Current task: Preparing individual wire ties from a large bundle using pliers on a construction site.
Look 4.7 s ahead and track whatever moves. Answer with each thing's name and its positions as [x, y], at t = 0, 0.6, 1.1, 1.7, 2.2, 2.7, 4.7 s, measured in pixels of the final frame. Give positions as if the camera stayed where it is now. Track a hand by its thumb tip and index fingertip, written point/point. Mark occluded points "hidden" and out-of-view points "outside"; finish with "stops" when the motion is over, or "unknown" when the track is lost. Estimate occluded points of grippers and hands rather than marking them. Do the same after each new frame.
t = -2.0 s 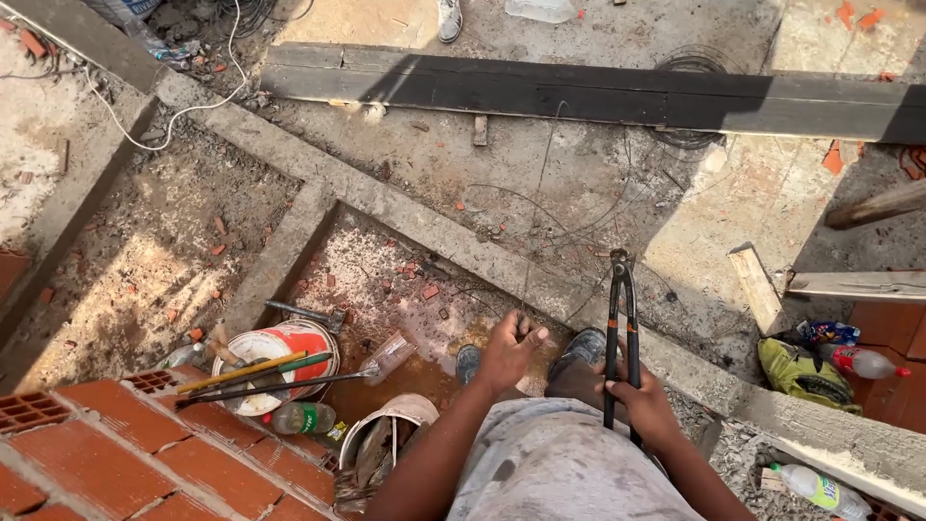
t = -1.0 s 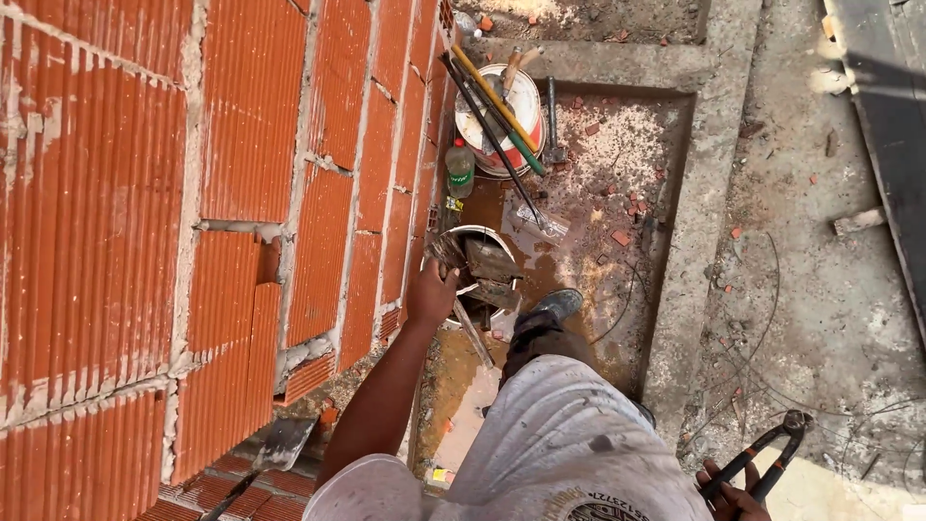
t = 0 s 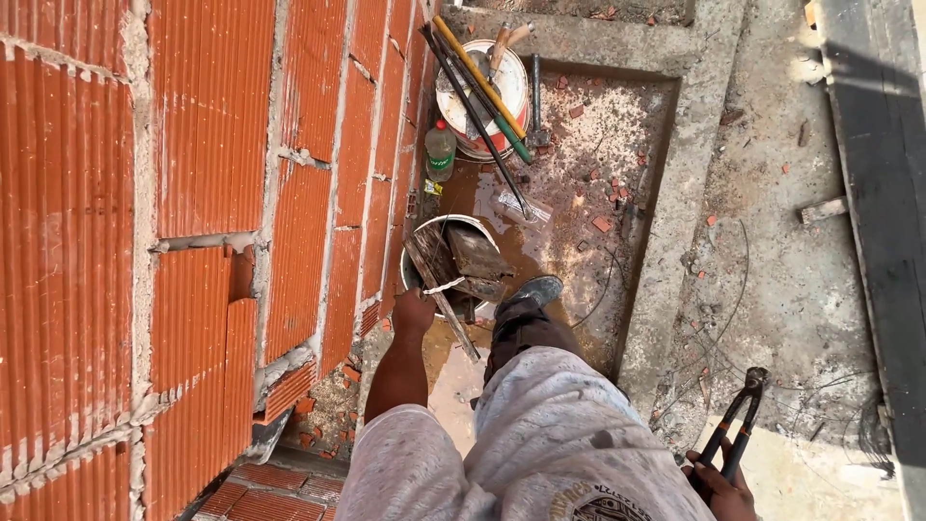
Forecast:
black and orange pliers: [735, 423] [845, 471] outside [875, 513] [562, 323] [455, 267] hidden
bunch of twisted wire ties: hidden [697, 360] outside outside hidden hidden [604, 447]
left hand: [431, 296]/[419, 292] [586, 312]/[576, 310] [827, 475]/[802, 449] [751, 468]/[791, 433] [545, 354]/[537, 307] [465, 291]/[434, 293] [706, 336]/[702, 342]
right hand: [699, 466]/[717, 443] [777, 466]/[795, 452] outside [865, 492]/[860, 466] unknown

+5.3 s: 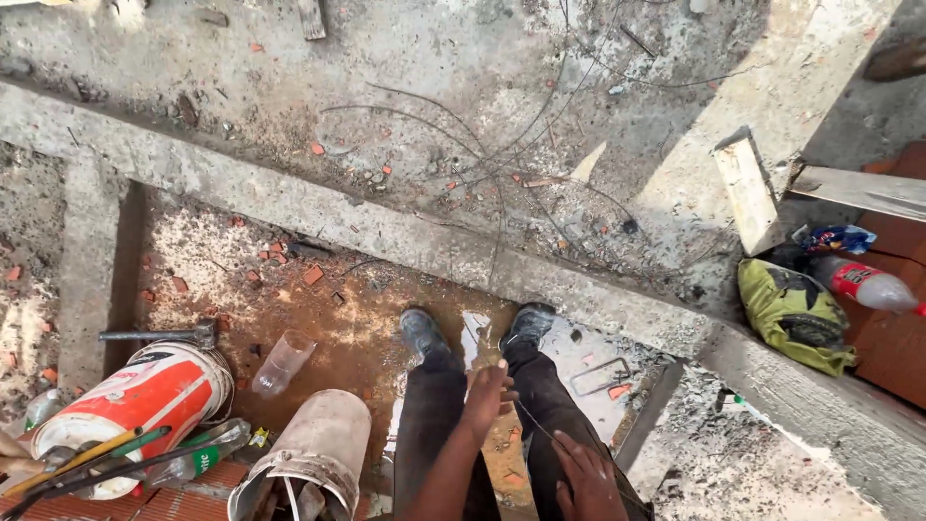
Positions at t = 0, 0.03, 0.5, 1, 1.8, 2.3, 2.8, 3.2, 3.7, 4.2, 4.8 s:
bunch of twisted wire ties: [528, 415] [528, 422] [462, 387] [478, 320] [446, 252] [431, 261] [444, 257] [432, 256] [434, 275] [438, 285] [438, 282]
left hand: [501, 363]/[508, 371] [504, 371]/[516, 378] [406, 358]/[424, 358] [426, 289]/[442, 284] [482, 255]/[496, 252] [469, 258]/[487, 254] [473, 255]/[491, 251] [449, 255]/[448, 249] [438, 271]/[452, 270] [441, 281]/[458, 287] [445, 273]/[460, 277]
right hand: [561, 484]/[550, 440] [559, 486]/[545, 442] [676, 487]/[702, 491] [680, 353]/[706, 358] [495, 178]/[495, 147] [501, 168]/[500, 156] [480, 154]/[486, 154] [454, 250]/[446, 239] [503, 203]/[511, 197] [451, 172]/[453, 177] [433, 141]/[429, 138]

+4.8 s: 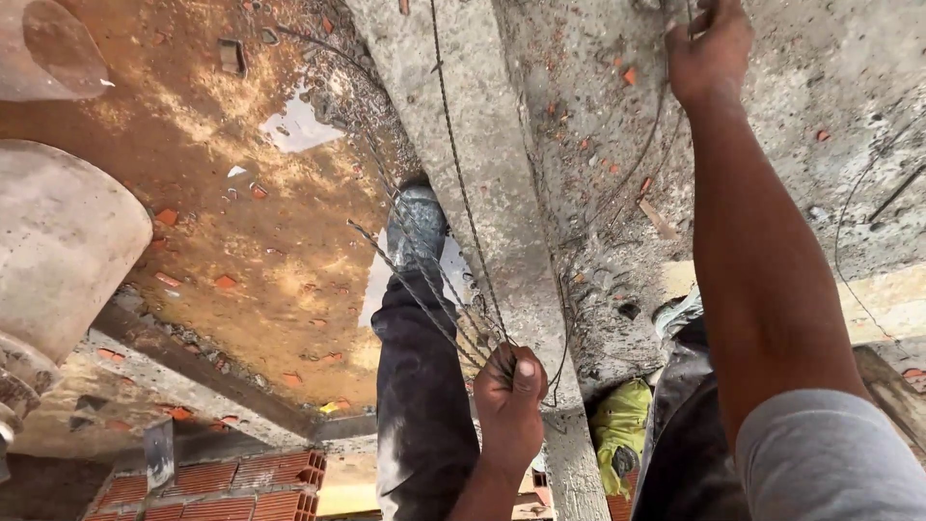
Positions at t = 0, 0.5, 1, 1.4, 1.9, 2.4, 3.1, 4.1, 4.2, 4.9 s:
bunch of twisted wire ties: [492, 344] [514, 356] [505, 360] [521, 394] [556, 387] [549, 395] outside hidden hidden hidden
left hand: [529, 366]/[538, 384] [547, 361]/[557, 387] [522, 358]/[536, 344] [555, 392]/[553, 416] [589, 397]/[605, 385] [589, 427]/[585, 422] unknown
right hand: [675, 47]/[681, 34] [647, 143]/[655, 133] [560, 386]/[546, 374] [567, 266]/[574, 260] [809, 249]/[786, 260] [656, 343]/[649, 300] outside unknown

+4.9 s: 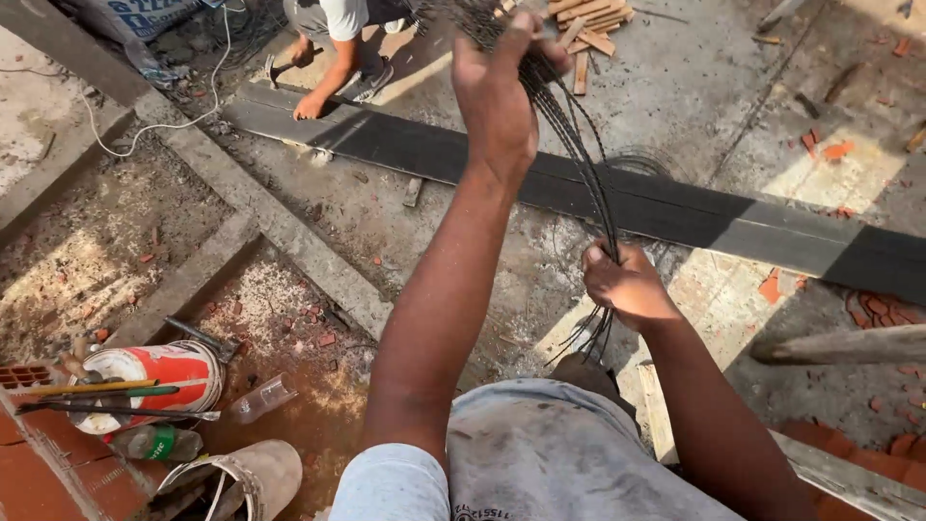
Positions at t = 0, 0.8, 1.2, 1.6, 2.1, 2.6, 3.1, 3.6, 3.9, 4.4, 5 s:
bunch of twisted wire ties: [561, 123] [538, 150] [559, 117] [492, 61] [552, 100] [567, 104] [482, 71] [541, 47] [544, 75] [501, 68] [475, 144]
left hand: [522, 24]/[493, 2] [502, 60]/[509, 75] [542, 16]/[553, 21] outside outside outside outside outside outside outside outside
right hand: [589, 256]/[589, 269] [592, 295]/[599, 317] [602, 278]/[607, 297] unknown

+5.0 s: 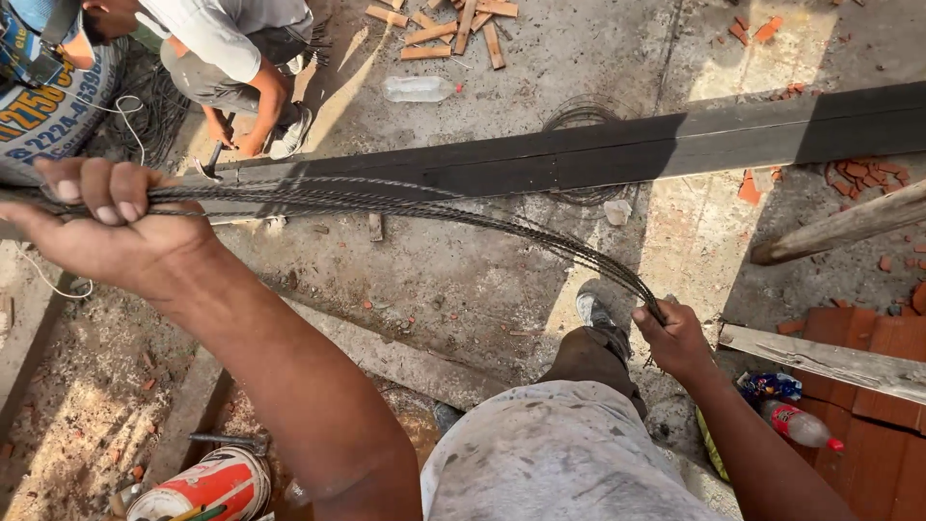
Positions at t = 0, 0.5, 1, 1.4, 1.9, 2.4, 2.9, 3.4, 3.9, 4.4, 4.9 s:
bunch of twisted wire ties: [398, 203] [552, 330] [576, 336] [525, 309] [457, 353] [452, 330] stops
coil of wire: [586, 155] [586, 155] [586, 155] [586, 155] [586, 155] [586, 155] [586, 155] [579, 170] [566, 173] [570, 193] [563, 179]
long black wooden board: [586, 156] [586, 156] [586, 156] [586, 156] [586, 156] [586, 156] [590, 156] [581, 144] [556, 135] [557, 145] [554, 129]
left hand: [20, 208]/[65, 199] [474, 245]/[475, 254] [481, 317]/[487, 322] [472, 308]/[484, 307] [464, 339]/[449, 356] [591, 221]/[586, 214] [593, 212]/[591, 204] [565, 227]/[563, 228] [571, 230]/[568, 229] [586, 256]/[581, 259] [573, 236]/[573, 234]
right hand: [635, 312]/[658, 333] [701, 292]/[719, 293] [651, 258]/[654, 260] [570, 272]/[556, 266] [621, 247]/[615, 246] [649, 184]/[647, 191] [653, 156]/[648, 174] [653, 157]/[648, 174] [572, 125]/[581, 126] [580, 133]/[596, 132] [598, 135]/[598, 127]

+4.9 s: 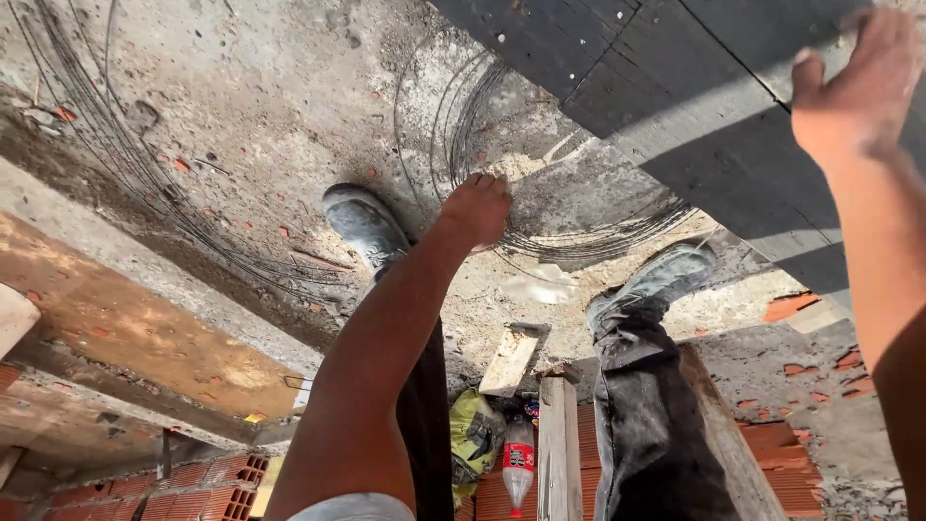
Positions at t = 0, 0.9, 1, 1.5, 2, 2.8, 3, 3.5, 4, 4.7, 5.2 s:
coil of wire: [550, 188] [490, 173] [493, 211] [231, 452] hidden hidden hidden hidden hidden hidden outside
long black wooden board: [709, 65] [372, 161] [267, 165] outside stops
left hand: [492, 221]/[502, 203] [417, 159]/[385, 114] [419, 225]/[403, 206] [388, 465]/[373, 453] outside unknown
right hand: [812, 49]/[850, 32] [730, 201]/[693, 178] [726, 202]/[695, 168] [614, 233]/[616, 225] outside outside unknown

